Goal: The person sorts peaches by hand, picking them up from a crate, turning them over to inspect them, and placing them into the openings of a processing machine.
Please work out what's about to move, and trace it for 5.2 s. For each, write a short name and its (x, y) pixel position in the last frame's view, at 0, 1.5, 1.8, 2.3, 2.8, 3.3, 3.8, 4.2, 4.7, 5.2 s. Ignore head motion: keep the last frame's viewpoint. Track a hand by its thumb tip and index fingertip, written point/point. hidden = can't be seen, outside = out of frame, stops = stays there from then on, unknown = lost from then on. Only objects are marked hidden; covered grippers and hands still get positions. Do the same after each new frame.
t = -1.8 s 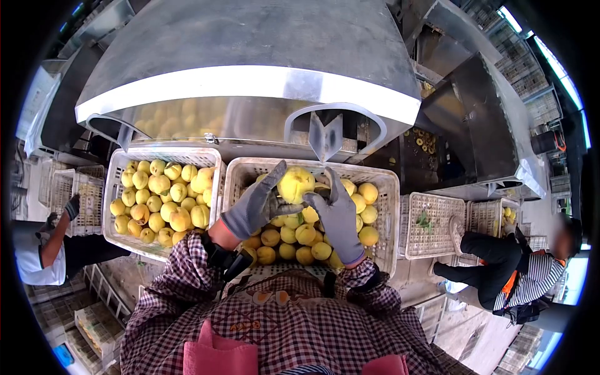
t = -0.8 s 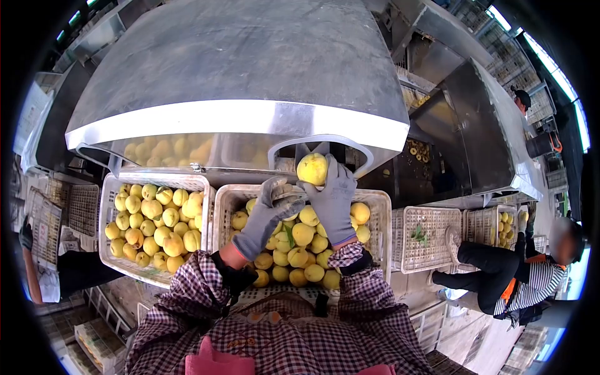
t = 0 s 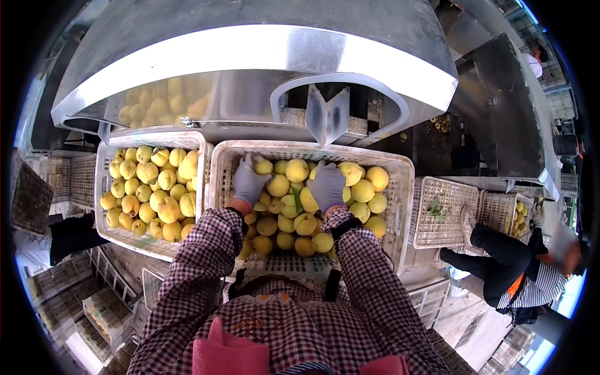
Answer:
yellow peach: hidden (308, 165) (328, 104) hidden hidden hidden hidden hidden hidden hidden
yellow peach: (262, 167) (252, 202) (239, 221) (276, 199) (288, 192) (323, 141) hidden hidden hidden hidden
yellow peach: hidden hidden hidden hidden hidden hidden (288, 171) (295, 168) (318, 188) (298, 197)
yellow peach: hidden hidden hidden hidden hidden hidden hidden hidden (277, 202) (259, 212)
left hand: (273, 172)/(257, 151) (261, 196)/(271, 161) (255, 224)/(269, 187) (256, 191)/(277, 174) (288, 202)/(288, 161) (318, 159)/(303, 121) (265, 213)/(248, 178) (280, 199)/(277, 167) (280, 215)/(292, 175) (273, 242)/(280, 167)
right hand: (307, 181)/(321, 164) (294, 186)/(329, 134) (311, 112)/(346, 89) (270, 216)/(293, 167) (290, 218)/(319, 163) (314, 157)/(341, 124) (314, 134)/(365, 108) (287, 171)/(306, 158) (318, 208)/(328, 164) (287, 217)/(326, 161)

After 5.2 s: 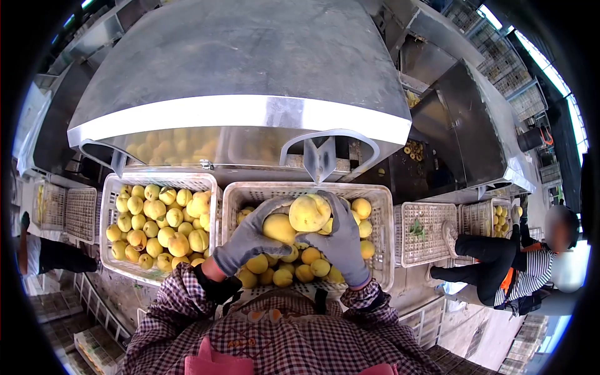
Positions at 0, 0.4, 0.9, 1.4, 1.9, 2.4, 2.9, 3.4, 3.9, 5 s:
yellow peach: (309, 213) (321, 145) hidden hidden hidden hidden hidden hidden hidden hidden
yellow peach: (278, 230) (269, 231) (289, 218) (306, 222) (319, 152) hidden hidden hidden hidden hidden
yellow peach: hidden hidden hidden hidden hidden (348, 217) (314, 221) (325, 176) hidden hidden
yellow peach: hidden hidden hidden hidden hidden hidden (290, 237) (294, 189) (269, 231) (311, 191)
left hand: (291, 250)/(291, 197) (281, 243)/(281, 201) (275, 209)/(286, 198) (304, 240)/(296, 183) (276, 257)/(262, 224) (279, 262)/(284, 237) (297, 238)/(302, 215) (310, 193)/(306, 165) (268, 228)/(272, 210) (296, 230)/(277, 185)
right hand: (299, 232)/(324, 190) (309, 150)/(333, 138) (288, 232)/(304, 194) (303, 239)/(310, 199) (305, 156)/(333, 141) (334, 215)/(354, 194) (330, 211)/(320, 208) (316, 191)/(338, 161) (312, 171)/(341, 146) (303, 205)/(323, 174)

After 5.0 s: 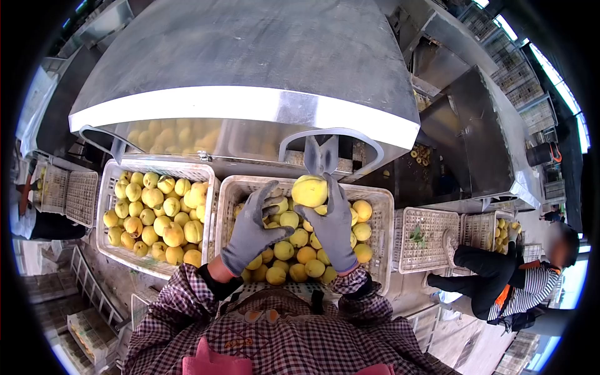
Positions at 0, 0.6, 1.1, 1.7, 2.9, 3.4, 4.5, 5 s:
yellow peach: hidden hidden (325, 223) (314, 231) (326, 142) hidden hidden hidden
yellow peach: hidden hidden (274, 255) (251, 259) (255, 258) (277, 228) hidden hidden
left hand: (290, 230)/(274, 182) (254, 269)/(262, 252) (266, 269)/(277, 257) (257, 263)/(268, 243) (261, 238)/(271, 229) (266, 224)/(277, 209) (259, 236)/(251, 201) (256, 231)/(263, 212)
right hand: (299, 205)/(323, 174) (327, 156)/(350, 142) (323, 220)/(331, 209) (312, 235)/(324, 217) (314, 142)/(339, 129) (281, 246)/(307, 204) (318, 162)/(353, 142) (285, 221)/(292, 207)

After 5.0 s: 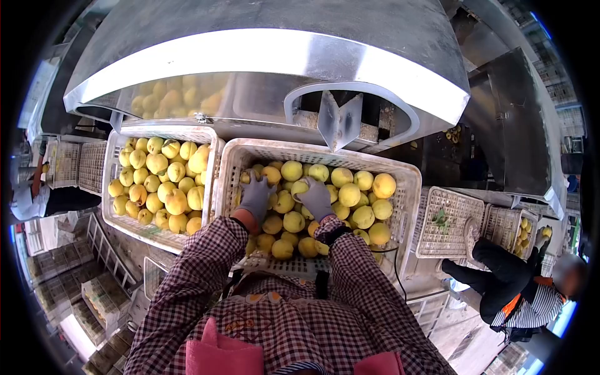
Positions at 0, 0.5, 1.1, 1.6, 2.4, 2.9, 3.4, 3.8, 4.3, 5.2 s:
yellow peach: (300, 190) (291, 191) (286, 206) (337, 134) hidden hidden hidden hidden hidden hidden
yellow peach: hidden (275, 215) (250, 221) (257, 225) (266, 204) (304, 192) (345, 101) hidden hidden hidden
yellow peach: hidden hidden hidden hidden hidden hidden hidden (347, 196) (313, 208) (341, 138)
yellow peach: hidden hidden hidden hidden hidden hidden hidden hidden (285, 221) (267, 201)
left hand: (265, 200)/(274, 178) (281, 225)/(283, 200) (273, 230)/(270, 185) (279, 237)/(278, 194) (250, 197)/(275, 182) (272, 188)/(290, 166) (262, 209)/(265, 201) (270, 212)/(267, 182) (302, 222)/(305, 186) (290, 217)/(284, 164)
right hand: (297, 191)/(306, 174) (288, 186)/(295, 181) (294, 220)/(306, 189) (318, 144)/(356, 118) (278, 225)/(311, 179) (288, 210)/(323, 163) (322, 107)/(362, 86) (336, 202)/(354, 176) (330, 203)/(321, 187) (328, 151)/(364, 120)

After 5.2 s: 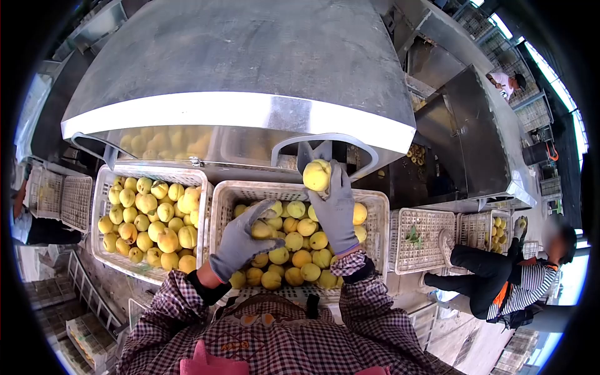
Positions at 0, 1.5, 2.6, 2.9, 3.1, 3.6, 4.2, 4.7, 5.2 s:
yellow peach: (262, 231) (300, 217) hidden hidden hidden hidden hidden hidden hidden
large golden peach: (358, 214) (358, 214) (355, 213) (352, 208) (349, 213) (330, 226) (289, 251) (266, 263) (281, 228)
yellow peach: hidden hidden hidden (251, 281) (259, 281) (274, 292) (241, 294) (225, 291) (247, 264)
left hand: (282, 242)/(273, 199) (298, 231)/(290, 194) (242, 265)/(237, 256) (246, 271)/(259, 273) (252, 279)/(260, 272) (282, 287)/(287, 279) (253, 279)/(257, 251) (232, 266)/(253, 258) (262, 240)/(269, 211)
right hand: (307, 187)/(335, 159) (300, 241)/(326, 200) (344, 224)/(363, 206) (357, 210)/(366, 202) (354, 213)/(365, 204) (350, 207)/(359, 200) (299, 255)/(289, 244) (258, 294)/(282, 246) (294, 253)/(301, 219)

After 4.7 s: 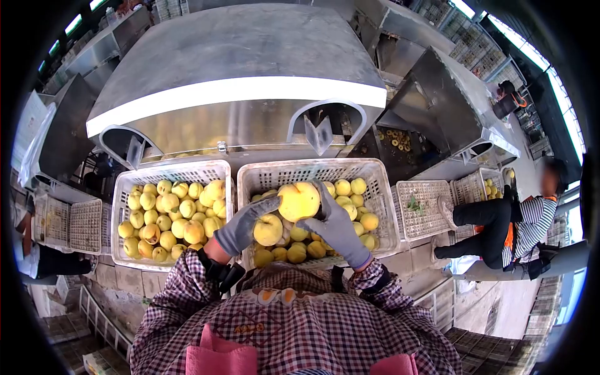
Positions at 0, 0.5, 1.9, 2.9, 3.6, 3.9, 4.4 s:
large golden peach: (299, 202) (308, 171) hidden hidden hidden hidden hidden
yellow peach: (268, 230) (284, 202) (298, 174) (318, 125) hidden hidden hidden
yellow peach: hidden hidden hidden hidden (336, 227) (334, 228) (339, 199)
left hand: (275, 197)/(289, 197) (296, 174)/(295, 162) (290, 169)/(295, 164) (277, 206)/(283, 208) (310, 241)/(303, 220) (303, 239)/(295, 222) (321, 203)/(320, 186)
right hand: (298, 222)/(311, 180) (321, 183)/(320, 162) (297, 193)/(309, 161) (306, 127)/(325, 119) (336, 215)/(348, 195) (336, 218)/(332, 213) (349, 199)/(343, 182)

